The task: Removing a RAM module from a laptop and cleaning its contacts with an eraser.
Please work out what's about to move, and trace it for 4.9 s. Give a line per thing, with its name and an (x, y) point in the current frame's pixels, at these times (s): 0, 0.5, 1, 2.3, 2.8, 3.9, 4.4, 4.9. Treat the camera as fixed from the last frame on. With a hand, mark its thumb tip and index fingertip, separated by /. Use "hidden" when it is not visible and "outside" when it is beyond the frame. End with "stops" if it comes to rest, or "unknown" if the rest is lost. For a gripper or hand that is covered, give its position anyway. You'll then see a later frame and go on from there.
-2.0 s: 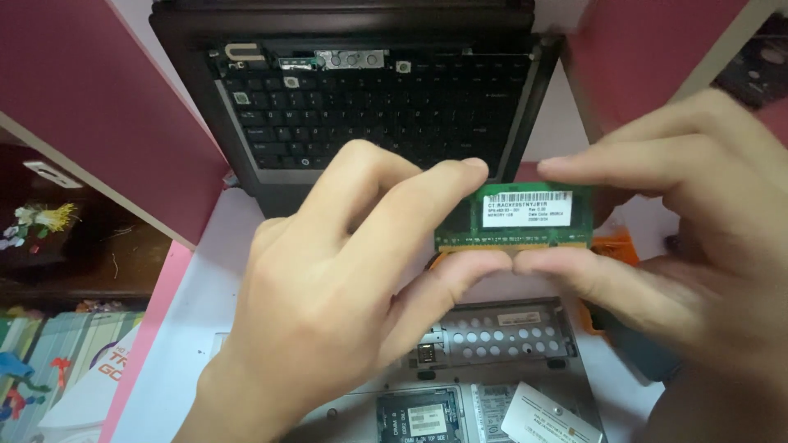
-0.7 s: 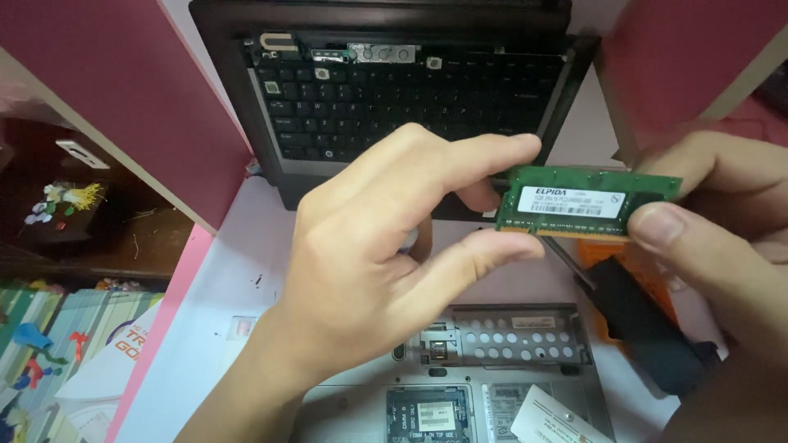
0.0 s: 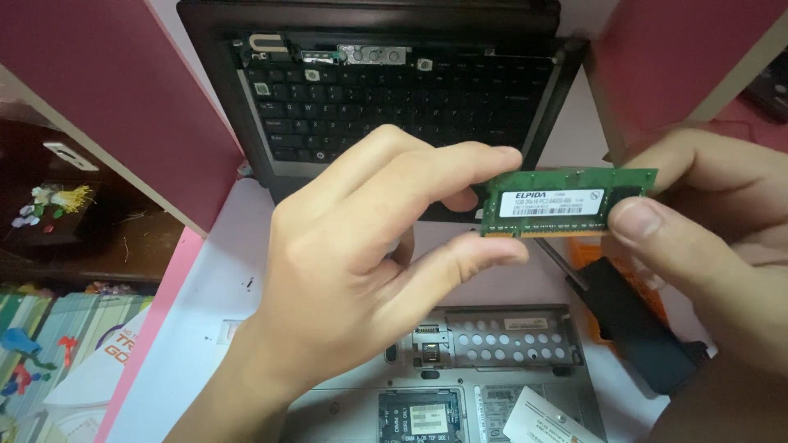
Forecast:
green RAM module: (564, 203) (560, 188) (552, 191) (569, 200) (564, 197) (565, 202) (705, 125) (672, 146)
left hand: (517, 244)/(501, 160) (509, 232)/(488, 144) (505, 225)/(488, 142) (514, 235)/(495, 157) (506, 233)/(491, 159) (510, 238)/(490, 162) (408, 202)/(399, 151) (406, 239)/(400, 208)
right hand: (615, 202)/(617, 224) (611, 205)/(606, 195) (611, 206)/(596, 190) (631, 186)/(628, 207) (654, 172)/(650, 193) (649, 189)/(626, 192) (650, 183)/(659, 213) unknown

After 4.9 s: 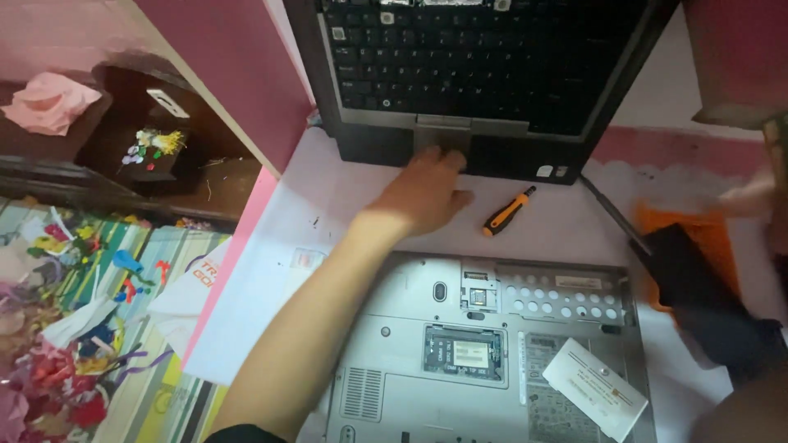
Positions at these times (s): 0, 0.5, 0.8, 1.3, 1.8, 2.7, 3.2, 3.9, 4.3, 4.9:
green RAM module: (784, 105) (700, 137) (727, 143) (741, 82) (694, 82) (718, 34) (726, 25) outside (704, 122) (701, 68)
white cleaning brush with grey bristles: hidden (302, 320) (282, 259) hidden (755, 235) (297, 56) (536, 161) (576, 191) (483, 89) (586, 242)
left hand: (464, 195)/(461, 165) (328, 284)/(284, 272) (326, 245)/(247, 223) unknown

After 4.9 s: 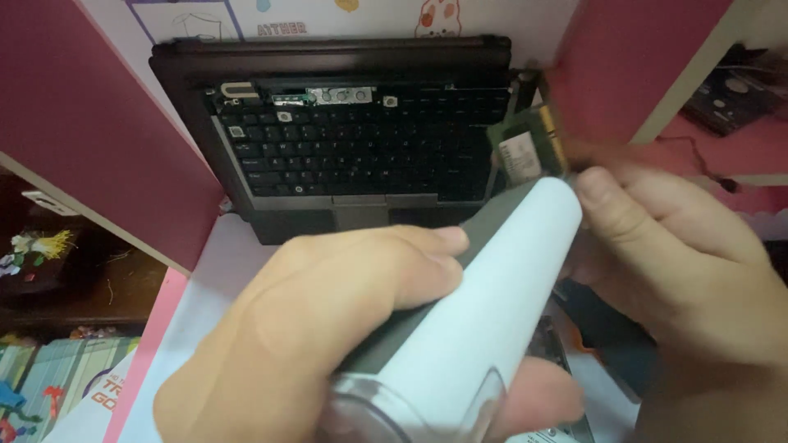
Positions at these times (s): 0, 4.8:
white cleaning brush with grey bristles: (468, 320) (197, 303)

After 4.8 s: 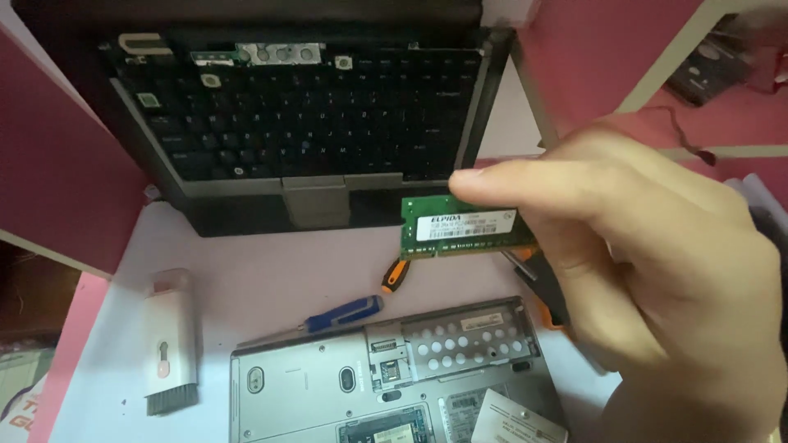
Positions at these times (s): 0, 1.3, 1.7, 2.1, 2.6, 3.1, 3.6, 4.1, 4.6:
green RAM module: hidden hidden hidden (426, 198) (406, 252) (401, 247) (403, 237) (416, 241) (406, 261)

